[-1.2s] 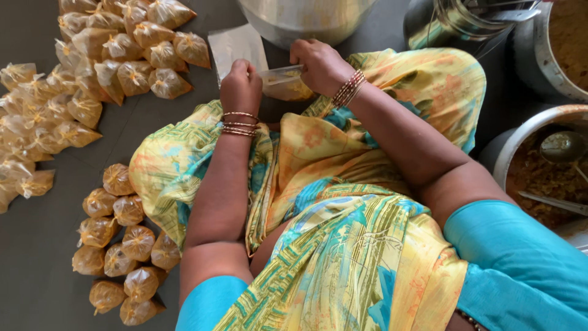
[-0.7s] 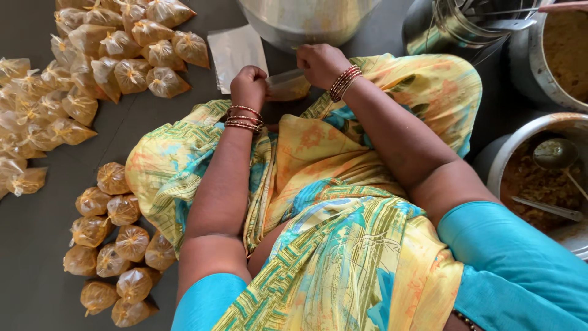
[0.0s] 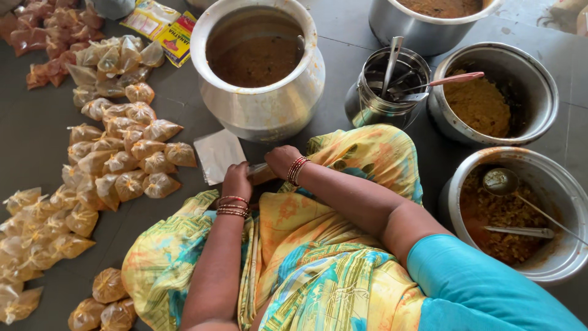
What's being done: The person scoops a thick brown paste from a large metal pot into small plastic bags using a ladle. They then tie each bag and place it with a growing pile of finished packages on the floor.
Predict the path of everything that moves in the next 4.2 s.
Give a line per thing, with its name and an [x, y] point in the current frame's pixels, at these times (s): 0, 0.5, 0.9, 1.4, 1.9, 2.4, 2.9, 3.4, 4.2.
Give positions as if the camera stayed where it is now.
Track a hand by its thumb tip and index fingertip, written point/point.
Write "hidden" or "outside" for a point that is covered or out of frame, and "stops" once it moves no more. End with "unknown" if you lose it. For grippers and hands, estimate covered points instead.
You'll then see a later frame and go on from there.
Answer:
small clear plastic bag of brown paste: [261, 173] [263, 176] [271, 178] [265, 169] [260, 183] [262, 182] [264, 182] [249, 153] [238, 135]
left hand: [245, 173]/[248, 164] [247, 174]/[246, 174] [268, 183]/[262, 159] [252, 176]/[250, 176] [236, 179]/[240, 188] [155, 90]/[155, 91] [242, 170]/[241, 179] [206, 142]/[210, 147] [218, 132]/[222, 136]
right hand: [275, 165]/[275, 163] [276, 166]/[275, 163] [276, 171]/[276, 167] [277, 156]/[279, 153] [271, 168]/[284, 167] [210, 98]/[218, 97] [275, 149]/[278, 147] [254, 127]/[254, 129] [245, 117]/[248, 118]

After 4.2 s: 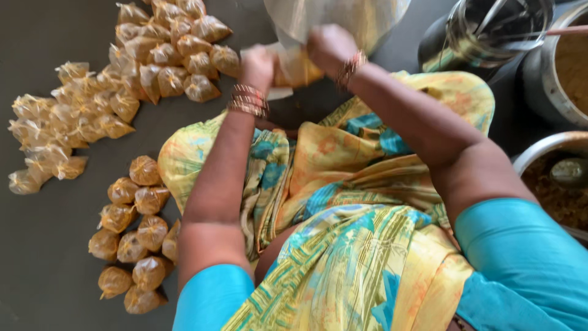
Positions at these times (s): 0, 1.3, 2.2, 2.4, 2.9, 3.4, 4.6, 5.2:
small clear plastic bag of brown paste: [295, 66] [310, 108] [317, 115] [316, 114] [315, 114] [312, 121] [311, 113] [306, 99]
left hand: [276, 57]/[278, 62] [301, 92]/[301, 82] [317, 109]/[314, 106] [316, 117]/[313, 105] [312, 113]/[311, 109] [305, 117]/[307, 112] [305, 94]/[308, 96] [290, 93]/[289, 99]
right hand: [307, 47]/[310, 49] [320, 95]/[318, 93] [318, 107]/[316, 99] [321, 105]/[321, 103] [319, 115]/[314, 104] [321, 113]/[321, 107] [317, 98]/[313, 92] [324, 96]/[319, 91]

